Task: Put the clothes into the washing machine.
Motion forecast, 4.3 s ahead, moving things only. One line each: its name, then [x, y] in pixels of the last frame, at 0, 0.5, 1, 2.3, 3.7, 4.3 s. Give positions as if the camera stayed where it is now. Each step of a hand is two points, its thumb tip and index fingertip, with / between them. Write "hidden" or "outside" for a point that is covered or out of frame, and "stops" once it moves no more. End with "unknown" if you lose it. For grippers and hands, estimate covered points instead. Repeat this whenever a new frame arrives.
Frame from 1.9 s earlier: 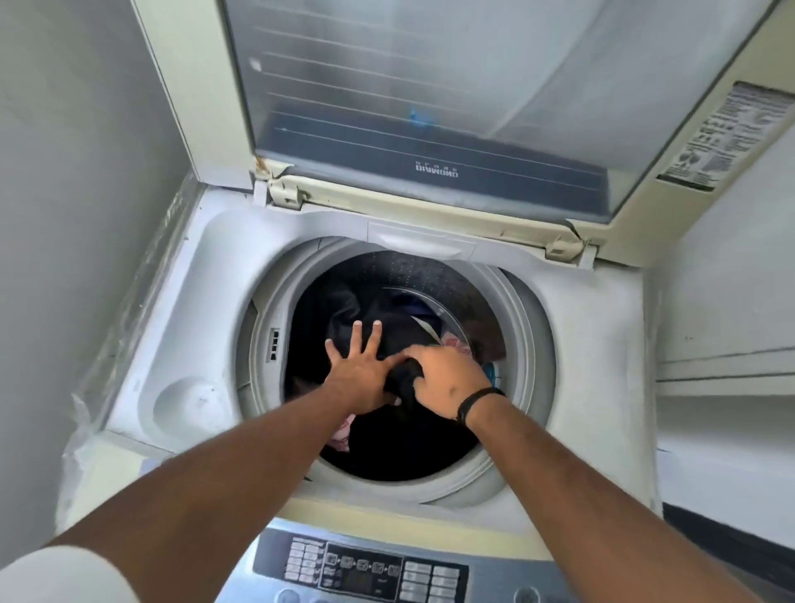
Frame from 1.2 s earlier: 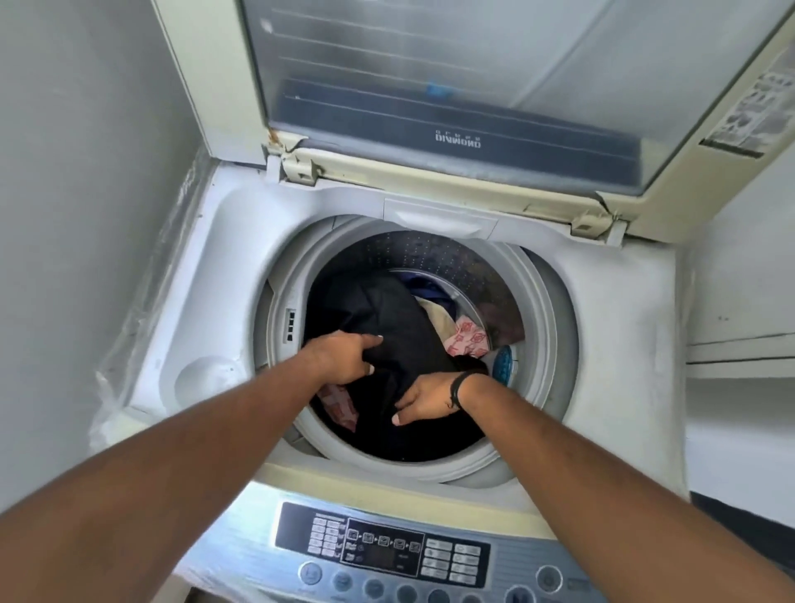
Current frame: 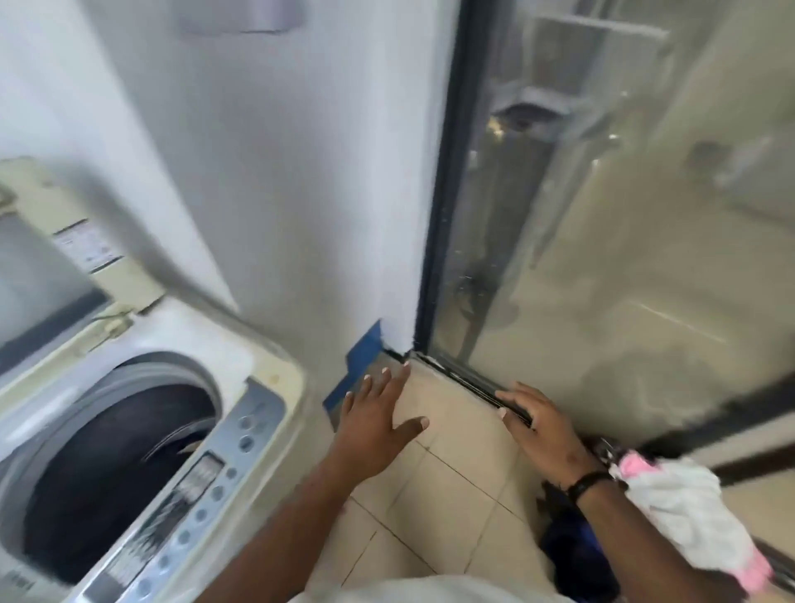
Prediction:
white towel: [689, 510] [689, 510] [689, 510] [699, 504] [702, 507] [709, 496]
left hand: [432, 415]/[412, 360] [589, 464]/[572, 415] [658, 462]/[655, 437] [689, 524]/[691, 530] [707, 545]/[716, 525] [668, 493]/[679, 497]
right hand: [507, 420]/[497, 403] [713, 573]/[709, 576] [772, 583]/[766, 589] [699, 551]/[707, 543] [707, 556]/[706, 539] [676, 505]/[676, 489]

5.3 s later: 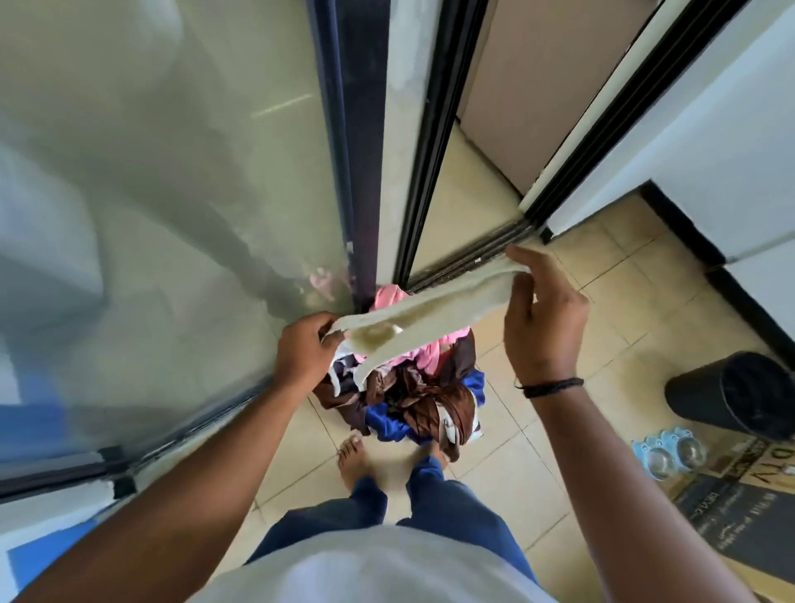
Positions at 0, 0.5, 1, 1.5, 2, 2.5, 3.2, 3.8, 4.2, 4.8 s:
white towel: [422, 318] [353, 383] [342, 329] [360, 331] [356, 405] outside outside outside hidden hidden
left hand: [346, 330]/[341, 326] [352, 326]/[344, 311] [308, 357]/[303, 355] [299, 346]/[289, 349] [278, 462]/[291, 471] outside unknown
right hand: [532, 278]/[515, 253] [359, 351]/[341, 322] [344, 311]/[325, 311] [440, 229]/[434, 230] [356, 351]/[376, 359] outside outside unknown

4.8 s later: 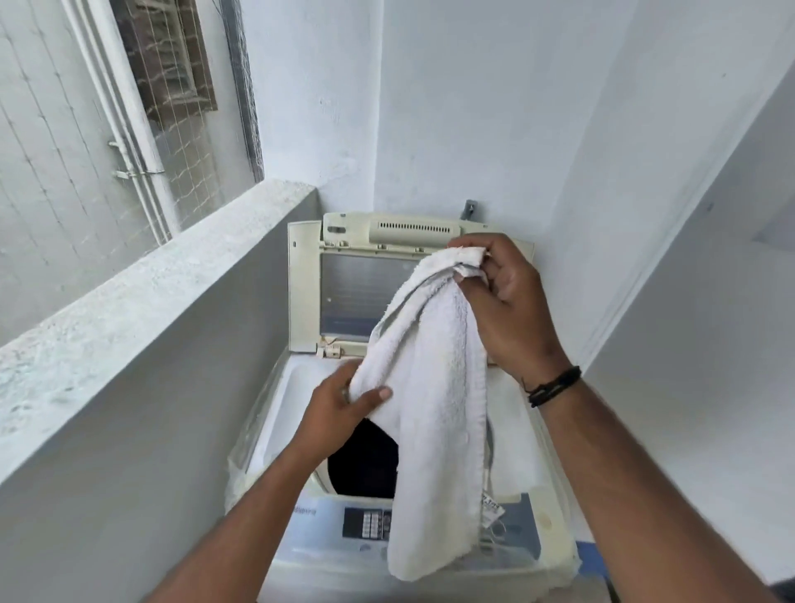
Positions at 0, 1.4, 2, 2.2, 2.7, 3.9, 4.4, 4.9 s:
white towel: [432, 398] [398, 503] [409, 462] [396, 471] [396, 471] hidden hidden hidden
left hand: [391, 386]/[381, 367] [369, 491]/[366, 490] [390, 421]/[363, 397] [391, 437]/[367, 411] [432, 479]/[444, 470] outside unknown
right hand: [464, 273]/[457, 248] [423, 481]/[431, 483] [446, 431]/[457, 417] [452, 422]/[458, 417] [522, 506]/[515, 500] unknown

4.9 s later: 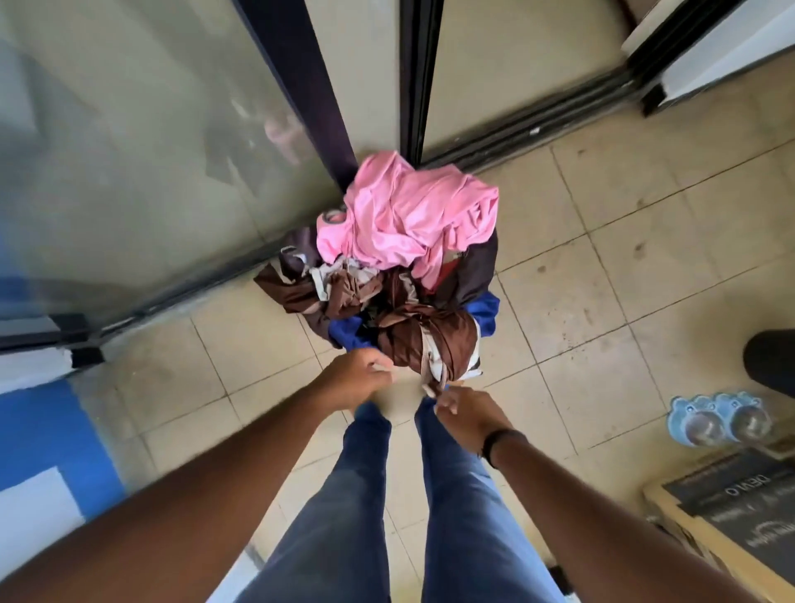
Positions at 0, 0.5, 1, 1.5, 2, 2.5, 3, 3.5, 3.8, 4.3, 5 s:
pink curtain with eyelets: [412, 218] [413, 215] [413, 222] [407, 242] [405, 260] [411, 276] [379, 290] [354, 319] [314, 422] [201, 433] [218, 425]
left hand: [391, 377]/[391, 368] [368, 233]/[373, 235] [404, 333]/[401, 335] [399, 367]/[401, 375] [376, 268]/[357, 287] [450, 402]/[433, 410] [315, 295]/[326, 303] [289, 318]/[297, 338] unknown
right hand: [442, 403]/[439, 410] [449, 330]/[452, 330] [444, 292]/[443, 295] [411, 249]/[407, 245] [360, 408]/[353, 414] [435, 227]/[453, 209] [365, 396]/[339, 394] [406, 393]/[397, 352] [334, 412]/[367, 349] [263, 431]/[218, 377] [339, 424]/[286, 230]

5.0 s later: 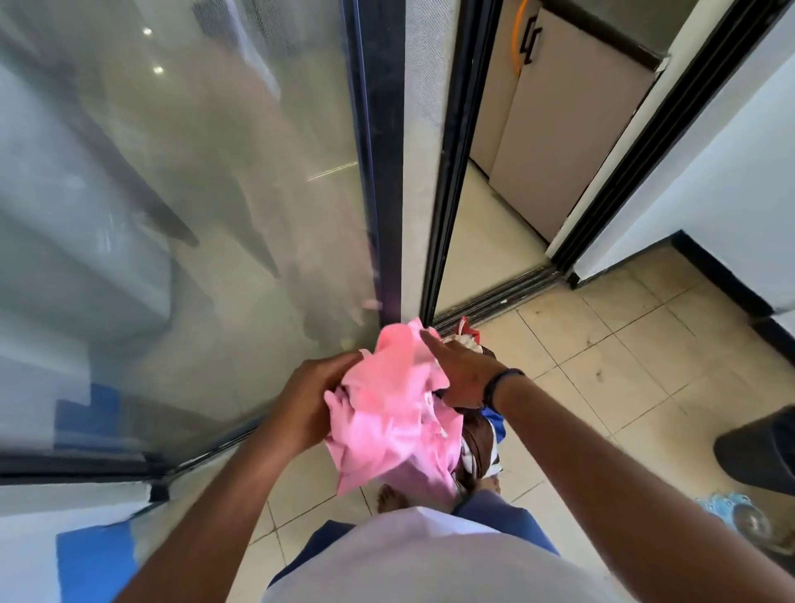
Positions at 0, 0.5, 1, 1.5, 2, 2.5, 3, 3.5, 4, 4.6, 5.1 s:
pink curtain with eyelets: [394, 413] [364, 417] [405, 436] [432, 420] [388, 385] [423, 388] [462, 270] [405, 360] [383, 399] [386, 335] [328, 354]
left hand: [362, 386]/[378, 386] [276, 397]/[279, 396] [366, 365]/[366, 367] [387, 364]/[406, 373] [284, 377]/[295, 379] [454, 337]/[434, 299] [403, 434]/[394, 423] [325, 369]/[327, 370] [431, 294]/[423, 289] [348, 343]/[340, 356] [238, 303]/[258, 297]
right hand: [448, 399]/[425, 331] [459, 356]/[445, 352] [370, 354]/[337, 352] [418, 366]/[419, 349] [449, 339]/[441, 330] [441, 324]/[438, 330] [487, 222]/[492, 209] [458, 338]/[466, 342] [390, 325]/[385, 319] [407, 256]/[408, 273] [383, 416]/[383, 339]

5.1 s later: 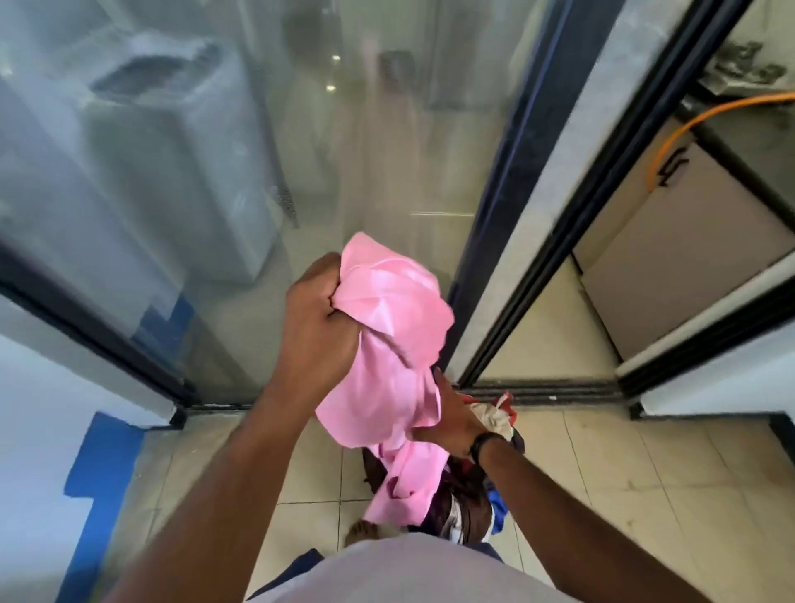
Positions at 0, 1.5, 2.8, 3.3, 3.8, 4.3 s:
pink curtain with eyelets: [388, 361] outside hidden hidden hidden hidden
right hand: [404, 440]/[431, 374] outside unknown

